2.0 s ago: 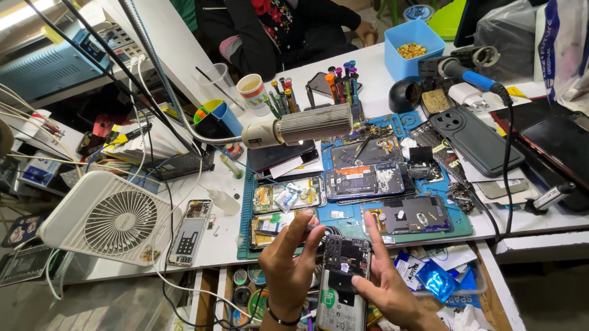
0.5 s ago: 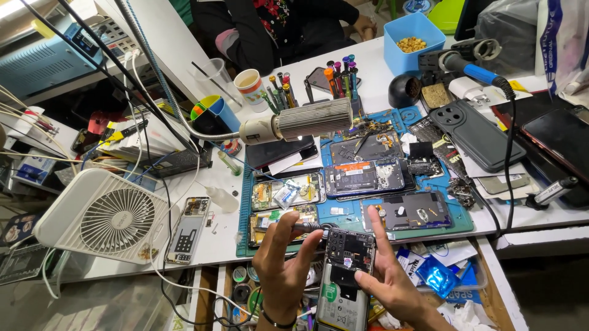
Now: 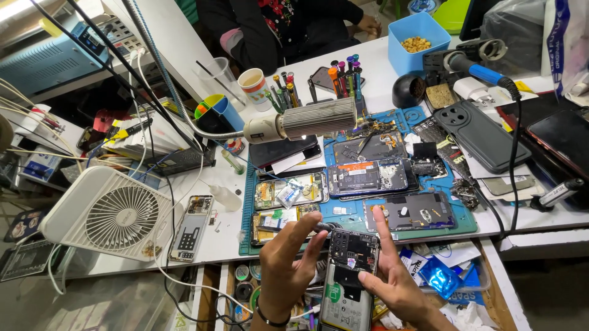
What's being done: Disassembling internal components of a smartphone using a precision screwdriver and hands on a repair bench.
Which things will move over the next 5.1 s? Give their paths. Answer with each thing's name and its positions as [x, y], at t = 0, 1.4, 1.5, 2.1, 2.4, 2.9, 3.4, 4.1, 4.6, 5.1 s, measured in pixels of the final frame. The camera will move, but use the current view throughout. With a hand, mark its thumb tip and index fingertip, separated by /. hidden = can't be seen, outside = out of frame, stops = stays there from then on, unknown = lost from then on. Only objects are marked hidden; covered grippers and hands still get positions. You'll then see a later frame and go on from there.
dark precision screwdriver: [322, 227] [195, 235] [196, 234] [173, 236] [261, 265] [316, 267] [320, 278] [336, 283] stops
left hand: [324, 237]/[316, 216] [204, 235]/[183, 228] [204, 235]/[183, 226] [179, 235]/[149, 235] [267, 272]/[236, 255] [320, 275]/[295, 245] [327, 280]/[325, 265] [337, 289]/[315, 281] [343, 292]/[322, 291] [343, 298]/[322, 296]
right hand: [359, 274]/[379, 208] [364, 265]/[361, 269] [363, 265]/[360, 267] [361, 269]/[355, 265] [357, 266]/[346, 262] [353, 261]/[346, 268] [353, 260]/[354, 272] stops

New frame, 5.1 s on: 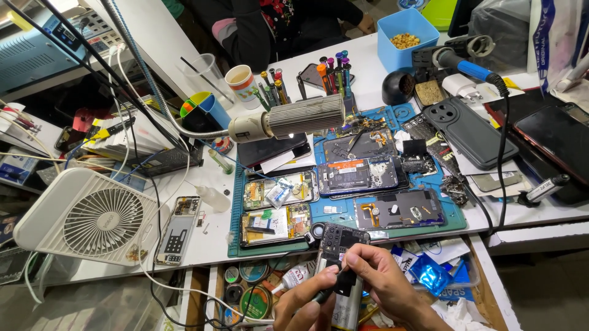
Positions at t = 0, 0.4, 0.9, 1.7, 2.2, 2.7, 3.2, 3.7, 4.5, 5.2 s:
dark precision screwdriver: [328, 289] [328, 289] [300, 263] [303, 261] [308, 255] [308, 249] [307, 248] [305, 246] stops
left hand: [334, 299]/[312, 298] [330, 295]/[308, 296] [307, 273]/[285, 270] [310, 271]/[290, 264] [311, 265]/[307, 243] [304, 259]/[309, 240] [303, 259]/[306, 236] [306, 254]/[300, 234] [318, 252]/[291, 228] [307, 250]/[299, 229]
right hand: [347, 256]/[347, 271] [354, 250]/[346, 270] [342, 277]/[340, 277] [339, 279]/[339, 279] [340, 275]/[362, 207] [338, 277]/[360, 208] [339, 278]/[360, 208] [343, 277]/[367, 207] [339, 280]/[359, 209] [338, 277]/[358, 210]

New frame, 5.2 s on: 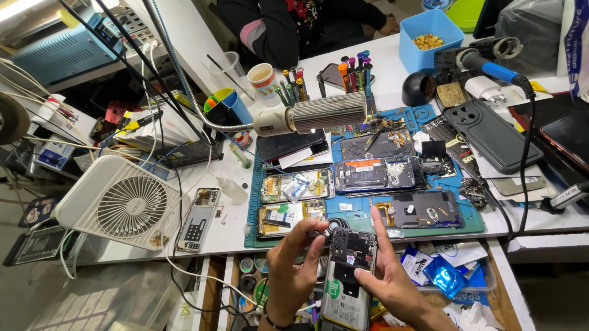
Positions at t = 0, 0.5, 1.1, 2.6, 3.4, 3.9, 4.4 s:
dark precision screwdriver: [319, 234] [318, 231] [316, 232] [200, 221] [314, 258] [316, 266] [332, 284]
left hand: [323, 241]/[317, 220] [325, 233]/[307, 216] [323, 235]/[307, 219] [200, 226]/[174, 219] [307, 265]/[288, 244] [315, 268]/[315, 258] [326, 304]/[306, 295]
right hand: [352, 269]/[374, 206] [352, 269]/[374, 206] [354, 269]/[376, 206] [361, 267]/[364, 281] [360, 257]/[348, 259] [354, 259]/[354, 265] [358, 259]/[360, 271]

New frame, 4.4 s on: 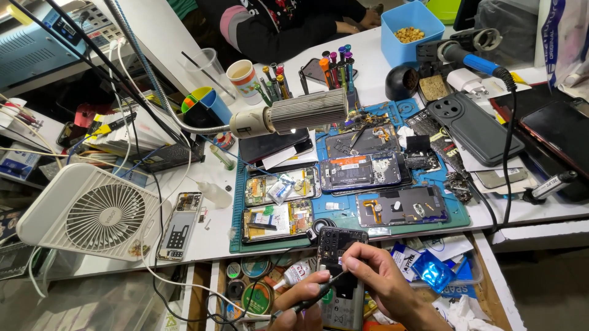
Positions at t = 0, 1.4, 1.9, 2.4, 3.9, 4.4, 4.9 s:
opened smartphone with exposed battery: [341, 281] [340, 283] [339, 285] [341, 285] [343, 295] [341, 298] [337, 295]
dark precision screwdriver: [318, 292] hidden hidden hidden [320, 255] [323, 257] [323, 248]
right hand: [346, 261]/[349, 273] [344, 260]/[346, 275] [342, 262]/[346, 277] [349, 270]/[340, 275] [336, 285]/[350, 215] stops

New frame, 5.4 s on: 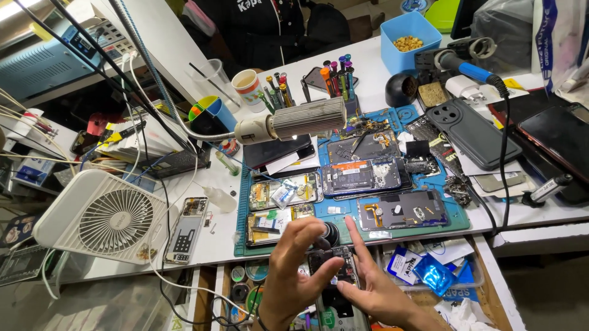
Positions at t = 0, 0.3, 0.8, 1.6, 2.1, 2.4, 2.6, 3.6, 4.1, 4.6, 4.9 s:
dark precision screwdriver: [323, 245] [326, 246] [325, 243] [191, 237] [183, 224] [185, 223] [185, 222] [213, 248] [218, 248] [217, 251] [228, 261]
left hand: [338, 260]/[325, 230] [326, 248]/[324, 227] [331, 246]/[327, 223] [197, 240]/[171, 235] [185, 224]/[174, 216] [189, 223]/[178, 213] [189, 222]/[178, 213] [215, 250]/[213, 227] [209, 259]/[223, 227] [215, 259]/[210, 222] [235, 271]/[222, 222]
right hand: [335, 284]/[348, 216] [335, 285]/[349, 216] [337, 282]/[350, 215] [342, 275]/[331, 240] [341, 274]/[329, 264] [341, 275]/[329, 265] [341, 275]/[329, 265] [342, 277]/[329, 267] [343, 277]/[331, 268] [342, 272]/[335, 267] [341, 275]/[341, 277]

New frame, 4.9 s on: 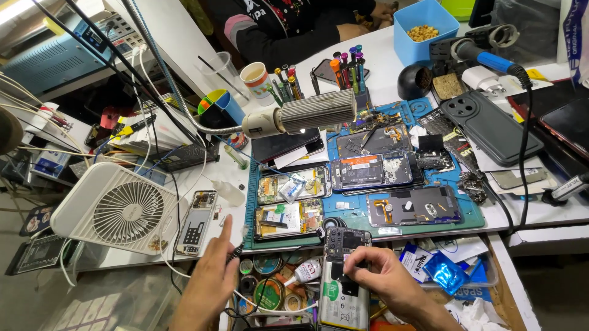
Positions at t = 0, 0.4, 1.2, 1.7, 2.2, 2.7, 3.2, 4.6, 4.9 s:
opened smartphone with exposed battery: [345, 279] [343, 280] [346, 284] [347, 286] [347, 287] stops
dark precision screwdriver: [235, 253] [303, 283] [297, 292] [253, 272] [300, 280] [308, 277] [309, 277] [305, 261] [316, 256]
left hand: [242, 263]/[229, 215] [301, 290]/[300, 239] [309, 297]/[293, 248] [246, 272]/[214, 256] [308, 286]/[280, 268] [316, 284]/[283, 265] [315, 281]/[300, 267] [309, 266]/[298, 255] [319, 267]/[306, 251]
right hand: [348, 270]/[348, 271] [343, 271]/[333, 263] [339, 272]/[338, 275] [343, 265]/[338, 274] [348, 258]/[346, 279] [348, 259]/[347, 279] [347, 260]/[347, 280] [344, 274]/[332, 278] [342, 275]/[330, 278]

